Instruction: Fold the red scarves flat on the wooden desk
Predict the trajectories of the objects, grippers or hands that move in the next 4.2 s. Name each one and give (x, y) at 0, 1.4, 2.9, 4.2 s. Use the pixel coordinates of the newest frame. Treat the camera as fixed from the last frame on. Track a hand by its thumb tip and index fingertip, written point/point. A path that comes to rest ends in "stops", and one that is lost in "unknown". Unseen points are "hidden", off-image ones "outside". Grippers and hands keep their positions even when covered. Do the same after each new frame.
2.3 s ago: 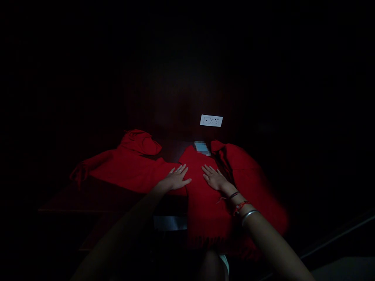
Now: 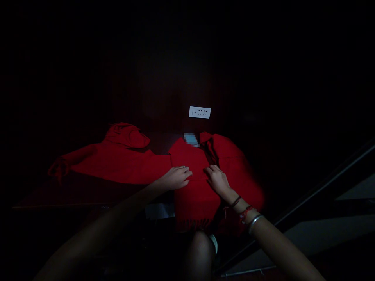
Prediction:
red fringed scarf: (187, 184) (187, 180) (182, 166) (182, 162)
left hand: (187, 180)/(189, 176) (190, 176)/(184, 161) (178, 161)/(164, 154) (173, 151)/(168, 147)
right hand: (210, 176)/(204, 171) (197, 175)/(202, 165) (178, 146)/(173, 145) (182, 139)/(180, 139)

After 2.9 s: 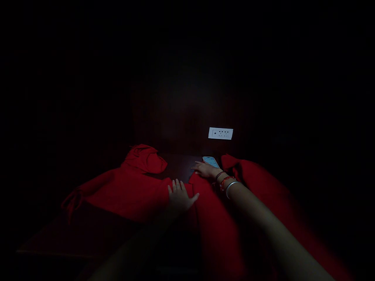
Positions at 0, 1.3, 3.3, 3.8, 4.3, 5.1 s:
red fringed scarf: (202, 199) (202, 193) (202, 192) (201, 193) stops
left hand: (198, 193)/(181, 181) (192, 179)/(185, 173) (190, 176)/(189, 172) (191, 174)/(190, 173) (190, 174)/(192, 174) (193, 175)/(191, 169)
right hand: (197, 173)/(191, 171) (201, 164)/(199, 163) (206, 156)/(205, 152) (206, 153)/(205, 149) (207, 159)/(206, 154) (202, 159)/(199, 153)

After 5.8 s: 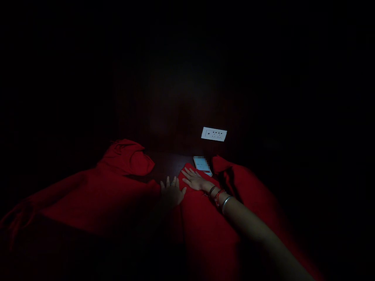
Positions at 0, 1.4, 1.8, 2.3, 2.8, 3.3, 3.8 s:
red fringed scarf: (190, 205) (183, 216) (180, 218) (174, 205) (175, 209) (182, 225) (179, 226)
left hand: (185, 188)/(179, 180) (164, 204)/(159, 190) (161, 209)/(159, 193) (56, 208)/(52, 204) (65, 196)/(64, 193) (137, 239)/(144, 204) (129, 214)/(126, 198)
right hand: (182, 179)/(182, 171) (191, 210)/(194, 193) (186, 214)/(189, 196) (128, 221)/(134, 198) (128, 220)/(134, 200) (160, 199)/(161, 198) (156, 200)/(164, 186)

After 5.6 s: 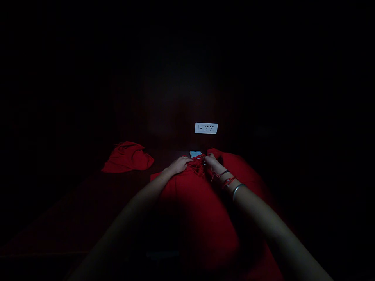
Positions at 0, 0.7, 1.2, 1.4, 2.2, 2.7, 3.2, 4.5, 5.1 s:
red fringed scarf: (195, 194) (170, 203) (167, 197) (166, 197) (162, 198) (156, 201) (158, 196) (158, 198) (160, 194)
left hand: (189, 165)/(195, 160) (149, 184)/(150, 180) (149, 169)/(154, 168) (146, 176)/(149, 174) (148, 175)/(154, 162) (147, 166)/(148, 162) (148, 166)/(150, 158) (147, 162)/(148, 159) (145, 164)/(144, 155)
right hand: (201, 156)/(201, 148) (181, 199)/(177, 185) unknown

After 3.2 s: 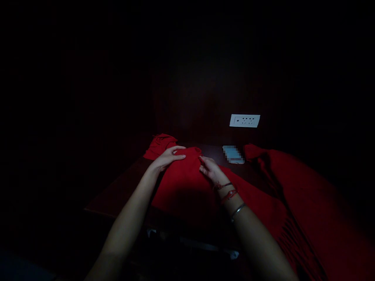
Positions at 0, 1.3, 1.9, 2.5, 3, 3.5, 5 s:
red fringed scarf: (193, 187) (194, 190) (195, 186) (199, 186) (205, 184) (203, 186) (208, 186)
left hand: (186, 157)/(186, 150) (185, 153)/(184, 151) (181, 155)/(180, 147) (177, 166)/(181, 157) (182, 167)/(189, 160) (185, 166)/(188, 157) (200, 161)/(198, 159)
right hand: (198, 157)/(196, 157) (191, 162)/(188, 159) (185, 166)/(190, 149) (193, 164)/(194, 153) (225, 186)/(223, 173) (201, 173)/(197, 165) (203, 163)/(200, 162)

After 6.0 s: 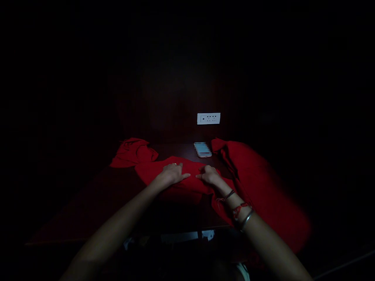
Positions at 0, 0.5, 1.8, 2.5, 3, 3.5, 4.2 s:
red fringed scarf: (187, 184) (194, 186) (190, 186) (189, 186) (192, 184) (193, 181) (203, 180)
left hand: (192, 175)/(181, 168) (194, 180)/(187, 172) (179, 167)/(179, 164) (177, 166)/(178, 163) (185, 159)/(184, 152) (180, 175)/(178, 170) (181, 168)/(180, 171)
right hand: (197, 177)/(199, 173) (202, 176)/(199, 173) (189, 174)/(186, 169) (185, 174)/(182, 171) (196, 168)/(193, 168) (208, 170)/(207, 171) (225, 169)/(223, 171)

